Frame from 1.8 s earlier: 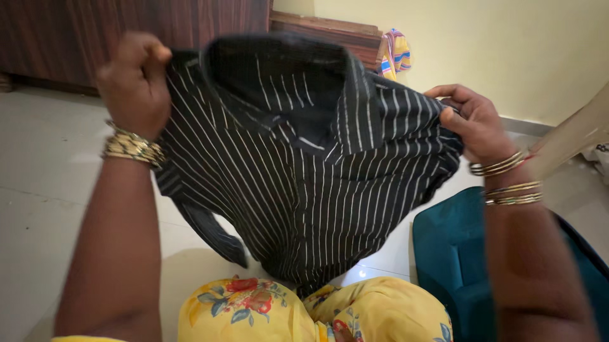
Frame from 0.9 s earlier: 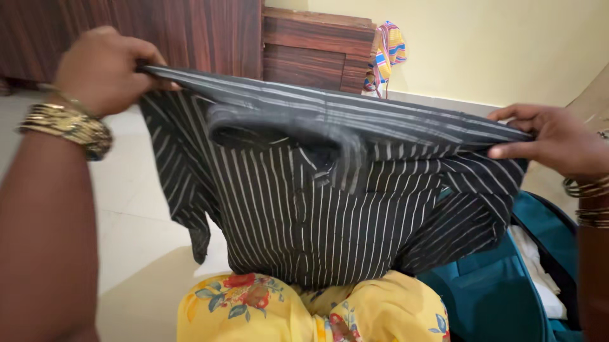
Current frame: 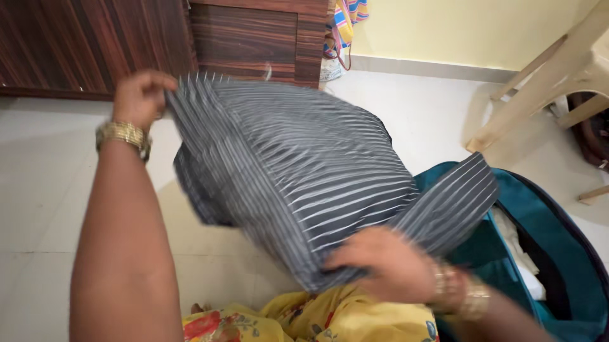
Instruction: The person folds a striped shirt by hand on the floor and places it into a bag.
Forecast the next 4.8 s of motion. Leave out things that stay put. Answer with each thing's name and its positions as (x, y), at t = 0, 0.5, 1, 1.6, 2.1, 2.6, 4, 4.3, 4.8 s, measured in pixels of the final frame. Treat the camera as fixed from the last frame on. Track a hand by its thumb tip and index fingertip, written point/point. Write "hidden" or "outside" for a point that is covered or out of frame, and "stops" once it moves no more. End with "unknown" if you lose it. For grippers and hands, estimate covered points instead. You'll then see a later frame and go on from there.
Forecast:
black shirt with white stripes: (314, 166) (270, 177) (276, 180) (270, 175) (278, 180) (278, 188) (286, 183) (284, 186) (274, 188)
left hand: (158, 103)/(170, 89) (236, 226)/(218, 199) (240, 244)/(213, 210) (256, 240)/(232, 208) (257, 242)/(232, 210) (234, 221)/(213, 201) (236, 226)/(208, 201) (234, 227)/(207, 203) (227, 227)/(200, 203)
right hand: (367, 283)/(342, 266) (286, 273)/(280, 248) (310, 249)/(323, 242) (251, 243)/(250, 219) (334, 199)/(343, 183) (336, 211)/(345, 193) (249, 177)/(246, 164) (321, 148)/(332, 138) (334, 190)/(341, 173)

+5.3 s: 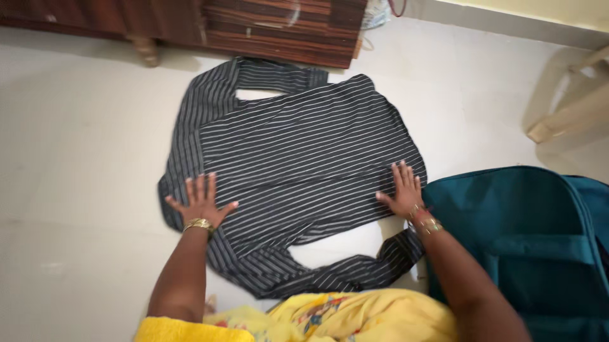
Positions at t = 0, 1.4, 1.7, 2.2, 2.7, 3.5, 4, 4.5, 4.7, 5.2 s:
black shirt with white stripes: (300, 161) (267, 176) (274, 166) (267, 175) (279, 168) (275, 172) (278, 176) (276, 177) (277, 169) (277, 169)
left hand: (237, 204)/(211, 176) (223, 220)/(207, 218) (222, 223)/(206, 226) (231, 230)/(217, 226) (250, 253)/(237, 241) (206, 243)/(193, 241) (176, 255)/(182, 248) (168, 260)/(167, 253) (169, 230)/(165, 234) (165, 244)/(160, 246)
right hand: (378, 190)/(399, 164) (450, 102)/(459, 96) (364, 186)/(362, 181) (305, 229)/(306, 221) (282, 222)/(277, 198) (369, 204)/(372, 185) (403, 226)/(391, 218) (407, 210)/(407, 208) (398, 176)/(405, 171) (400, 166)/(403, 165)

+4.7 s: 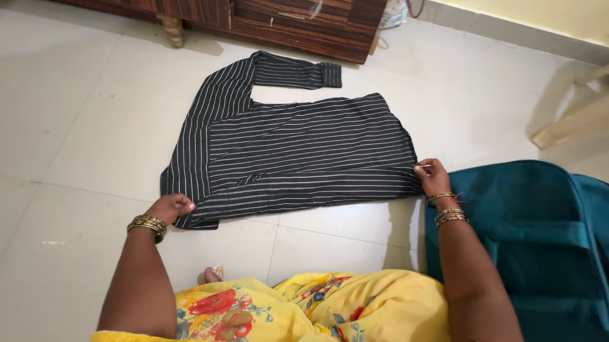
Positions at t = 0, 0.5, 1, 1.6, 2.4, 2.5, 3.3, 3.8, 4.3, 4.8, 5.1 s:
black shirt with white stripes: (300, 157) (299, 158) (300, 156) (294, 157) (296, 187) (294, 193) (281, 190) (286, 192) (262, 199) (293, 189) (283, 187)
left hand: (196, 209)/(192, 212) (191, 222)/(186, 224) (225, 195)/(211, 196) (261, 215)/(246, 214) (258, 218)/(241, 226) (244, 192)/(236, 204) (177, 163)/(217, 176) (157, 165)/(206, 159) (189, 144)/(229, 156) (204, 134)/(229, 143) (197, 132)/(224, 146)
right hand: (412, 171)/(419, 167) (414, 163)/(417, 162) (405, 166)/(410, 166) (327, 193)/(325, 171) (365, 203)/(374, 182) (359, 175)/(367, 177) (265, 142)/(252, 152) (221, 194)/(217, 147) (326, 164)/(324, 168) (353, 218)/(357, 189) (393, 161)/(384, 158)

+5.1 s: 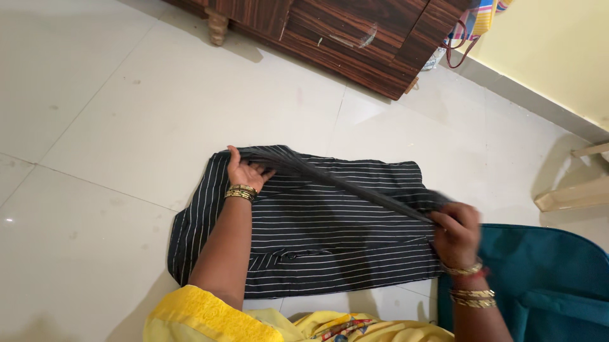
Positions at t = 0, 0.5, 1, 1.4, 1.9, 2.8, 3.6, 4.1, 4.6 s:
left hand: (231, 145)/(250, 159) (244, 154)/(248, 155) (230, 153)/(246, 157) (233, 153)/(244, 156) (250, 162)/(234, 165) (218, 128)/(218, 158) (283, 182)/(271, 152) (286, 181)/(272, 152) (247, 148)/(242, 145)
right hand: (440, 217)/(432, 214) (403, 221)/(419, 210) (395, 229)/(418, 217) (429, 207)/(446, 194) (413, 220)/(430, 205) (412, 222)/(428, 208) (278, 196)/(289, 169) (370, 199)/(384, 180) (402, 180)/(402, 166)

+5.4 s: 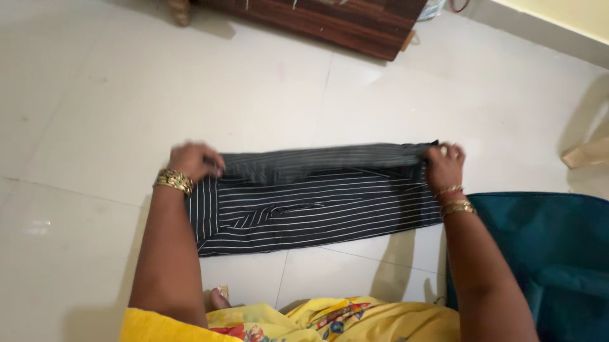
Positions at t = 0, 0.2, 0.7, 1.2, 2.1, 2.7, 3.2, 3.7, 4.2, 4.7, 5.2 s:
black shirt with white stripes: (309, 198) (311, 200) (301, 201) (307, 194) (327, 202) (329, 205) (324, 206) (319, 202) (322, 201) (309, 203) (314, 201)
left hand: (221, 176)/(222, 167) (231, 197)/(226, 195) (278, 195)/(260, 173) (276, 192)/(258, 166) (263, 191)/(235, 163) (204, 198)/(190, 197) (192, 225)/(186, 229) (192, 226)/(175, 227) (290, 207)/(280, 178) (298, 209)/(295, 185) (298, 208)/(292, 182)
right hand: (430, 157)/(423, 158) (429, 190)/(420, 185) (329, 186)/(333, 164) (372, 164)/(378, 143) (399, 177)/(419, 162) (401, 179)/(420, 165) (403, 180)/(421, 166) (401, 180)/(420, 165) (404, 176)/(424, 160) (409, 175)/(423, 157) (310, 206)/(318, 171)

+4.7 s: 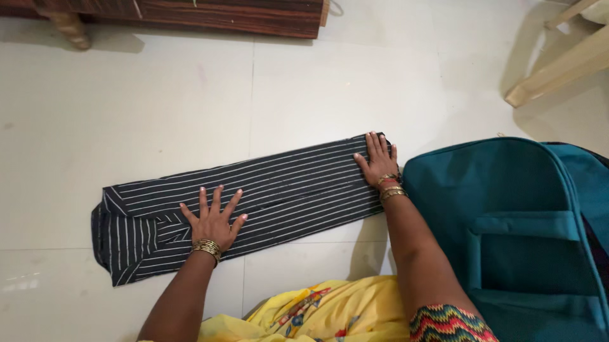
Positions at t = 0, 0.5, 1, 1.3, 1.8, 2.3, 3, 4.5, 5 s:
black shirt with white stripes: (257, 207) (260, 204) (261, 201) (256, 204) (251, 202) (256, 201) (228, 207) stops
right hand: (356, 156)/(368, 134) (253, 211)/(257, 174) (349, 149)/(365, 125) (373, 138)/(384, 126) (368, 172)/(400, 159) (373, 163)/(388, 144) (305, 163)/(312, 150) (266, 155)/(273, 140) (247, 193)/(255, 162)

